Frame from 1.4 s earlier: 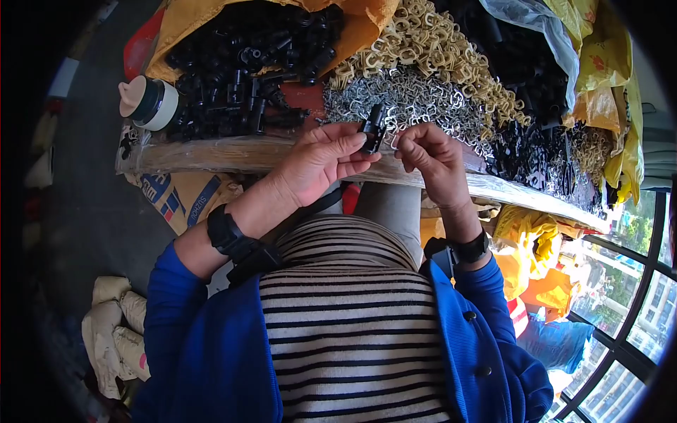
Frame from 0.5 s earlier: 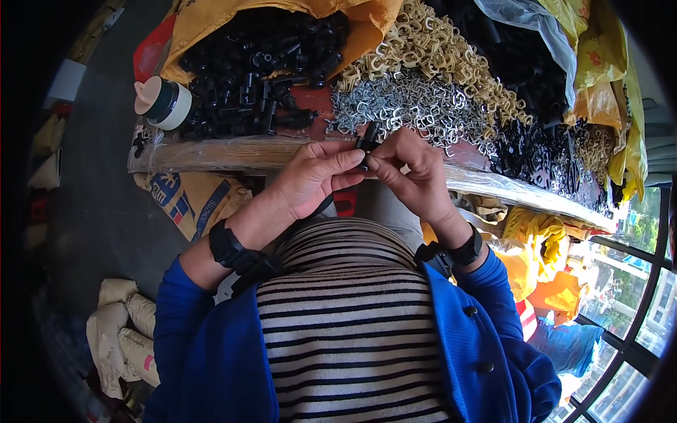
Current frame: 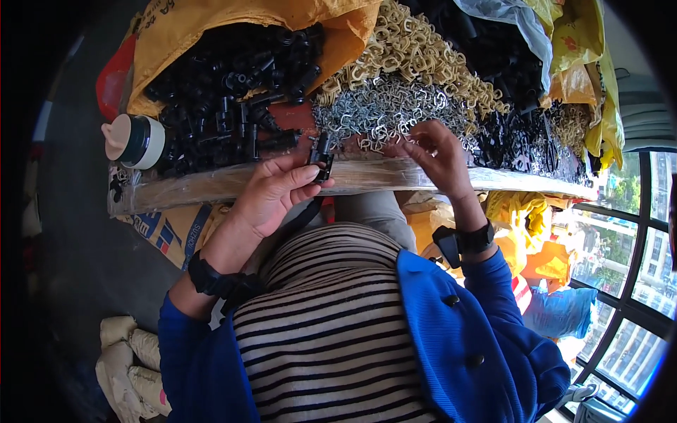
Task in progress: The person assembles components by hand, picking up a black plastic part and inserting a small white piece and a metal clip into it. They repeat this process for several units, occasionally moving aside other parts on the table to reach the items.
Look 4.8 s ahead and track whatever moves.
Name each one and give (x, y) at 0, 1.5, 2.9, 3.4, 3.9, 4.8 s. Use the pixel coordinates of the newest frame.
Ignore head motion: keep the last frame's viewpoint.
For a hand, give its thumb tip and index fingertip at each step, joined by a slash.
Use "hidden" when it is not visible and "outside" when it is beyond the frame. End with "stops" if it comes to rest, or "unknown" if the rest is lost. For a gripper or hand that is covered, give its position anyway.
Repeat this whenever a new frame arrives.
black plastic core: (320, 159) (508, 121) (452, 125) (455, 114) (463, 115) (446, 128)
beige plastic clip: hidden (527, 131) (454, 117) (455, 116) (462, 119) (445, 130)
left hand: (310, 169)/(323, 162) (505, 121)/(502, 119) (447, 114)/(449, 118) (449, 114)/(451, 115) (456, 115)/(459, 120) (439, 122)/(443, 124)
right hand: (405, 148)/(412, 136) (533, 126)/(526, 127) (460, 110)/(460, 114) (478, 118)/(482, 113) (514, 131)/(519, 130) (454, 130)/(453, 116)

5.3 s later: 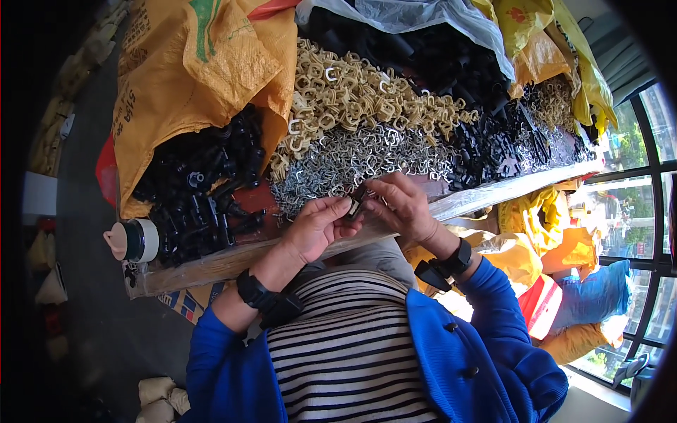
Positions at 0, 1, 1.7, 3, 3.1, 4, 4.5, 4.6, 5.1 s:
black plastic core: (355, 204) (363, 206) (327, 226) (311, 233) (313, 232) (328, 228) hidden hidden hidden
black handle sleeve with strap: hidden (457, 100) (349, 215) (342, 243) (343, 247) (346, 237) (417, 241) (458, 253) hidden
left hand: (344, 201)/(356, 204) (355, 203)/(365, 201) (320, 233)/(327, 225) (322, 235)/(321, 210) (326, 237)/(323, 211) (336, 243)/(333, 214) (292, 221)/(279, 186) (255, 210)/(242, 182) (232, 215)/(228, 201)
right hand: (374, 198)/(373, 181) (477, 92)/(461, 80) (349, 218)/(357, 193) (346, 272)/(313, 215) (350, 281)/(305, 226) (351, 235)/(324, 210) (421, 237)/(408, 225) (455, 246)/(450, 240) (442, 238)/(442, 235)

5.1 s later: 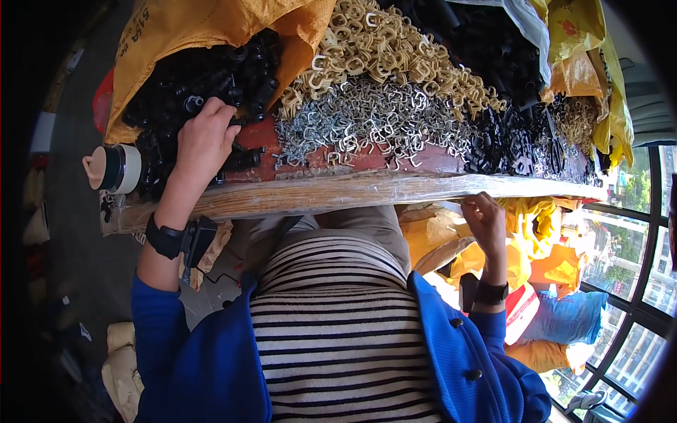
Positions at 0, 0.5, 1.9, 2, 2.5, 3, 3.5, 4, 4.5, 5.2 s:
black plastic core: hidden hidden (325, 168) (325, 167) (330, 163) (342, 170) (340, 174) (340, 175) (340, 165) (333, 152)
metal clip: hidden hidden hidden hidden hidden hidden hidden hidden (410, 134) (349, 156)
left hand: (232, 128)/(232, 111) (224, 121)/(224, 110) (340, 169)/(335, 163) (339, 168)/(335, 164) (333, 168)/(342, 160) (326, 170)/(341, 165) (329, 181)/(344, 177) (327, 177)/(342, 177) (326, 167)/(342, 164) (318, 160)/(330, 156)
right hand: (466, 208)/(467, 204) (395, 155)/(395, 149) (353, 161)/(348, 168) (354, 163)/(347, 167) (354, 164)/(350, 164) (350, 182)/(350, 177) (345, 187)/(345, 184) (416, 151)/(422, 148) (417, 132)/(412, 136) (359, 155)/(352, 158)

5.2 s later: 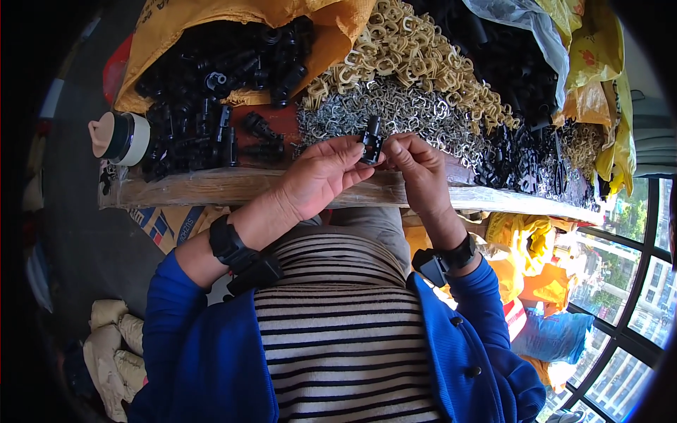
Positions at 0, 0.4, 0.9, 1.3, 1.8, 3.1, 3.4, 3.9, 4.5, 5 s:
black plastic core: (371, 141) (369, 143) (371, 153) (372, 165) (369, 174) (358, 138) (355, 143) (359, 164) (346, 147) (367, 138)
metal clip: (385, 147) (389, 159) (385, 158) (372, 175) hidden hidden hidden hidden hidden hidden
beige plastic clip: hidden hidden hidden hidden hidden (371, 152) (387, 156) (361, 168) (346, 153) (367, 143)
left hand: (355, 147)/(367, 144) (348, 144)/(367, 147) (353, 156)/(369, 153) (356, 165)/(369, 165) (357, 175)/(368, 172) (342, 143)/(355, 139) (343, 150)/(355, 145) (344, 167)/(355, 164) (339, 148)/(350, 154) (357, 137)/(366, 142)
right hand: (395, 147)/(387, 149) (399, 147)/(391, 149) (394, 158)/(394, 161) (380, 173)/(388, 172) (374, 182)/(382, 175) (377, 146)/(371, 153) (392, 155)/(388, 155) (368, 165)/(369, 164) (466, 167)/(467, 165) (498, 170)/(500, 167)

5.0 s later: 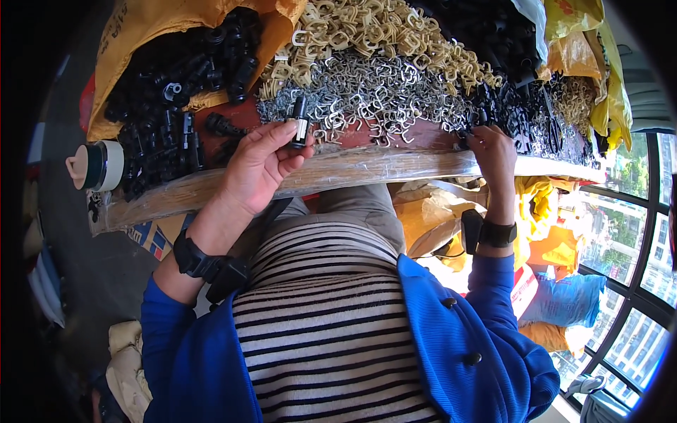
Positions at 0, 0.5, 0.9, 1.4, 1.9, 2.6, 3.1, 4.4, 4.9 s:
black plastic core: (299, 123) (302, 134) (294, 150) (307, 160) (273, 128) (210, 175) (227, 145) hidden (293, 113)
beige plastic clip: (300, 129) (306, 142) (292, 154) hidden hidden hidden hidden hidden hidden
small black plastic button: (465, 135) (431, 121) (299, 149) (309, 162) hidden hidden hidden hidden hidden
black handle sleeve with strap: hidden hidden hidden hidden outside (498, 27) (391, 113) (273, 167) (325, 133)
left hand: (287, 124)/(301, 127) (292, 139)/(305, 137) (287, 158)/(299, 153) (295, 162)/(313, 162) (265, 135)/(282, 137) (198, 187)/(218, 175) (205, 156)/(226, 141) (258, 143)/(271, 117) (299, 138)/(300, 97)
right hand: (474, 135)/(475, 132) (433, 132)/(433, 118) (305, 165)/(301, 134) (309, 182)/(309, 153) outside (494, 38)/(499, 23) (424, 72)/(377, 62) (247, 217)/(209, 105) (342, 95)/(286, 84)

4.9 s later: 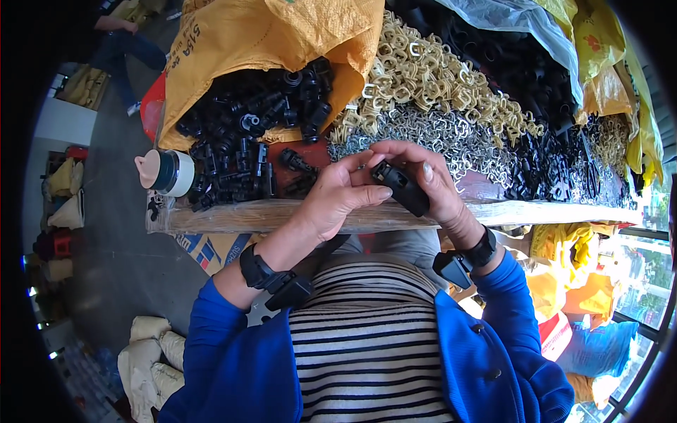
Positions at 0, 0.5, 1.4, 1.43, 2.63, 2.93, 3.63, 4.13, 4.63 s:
black plastic core: hidden hidden hidden hidden (202, 178) (219, 189) (300, 210) (306, 196) (293, 177)
small metal wire piece: hidden hidden hidden hidden hidden hidden (329, 201) (331, 187) (326, 189)
left hand: (384, 190)/(383, 156) (369, 187)/(368, 157) (308, 175)/(312, 155) (306, 176)/(311, 157) (197, 178)/(213, 167) (203, 184)/(223, 174) (315, 217)/(312, 200) (321, 201)/(317, 187) (314, 174)/(319, 180)
right hand: (421, 168)/(377, 148) (451, 167)/(403, 165) (521, 260)/(526, 259) (519, 255)/(523, 254) (352, 218)/(352, 214) (357, 211)/(350, 205) (330, 202)/(332, 193) (334, 195)/(334, 187) (346, 197)/(341, 184)

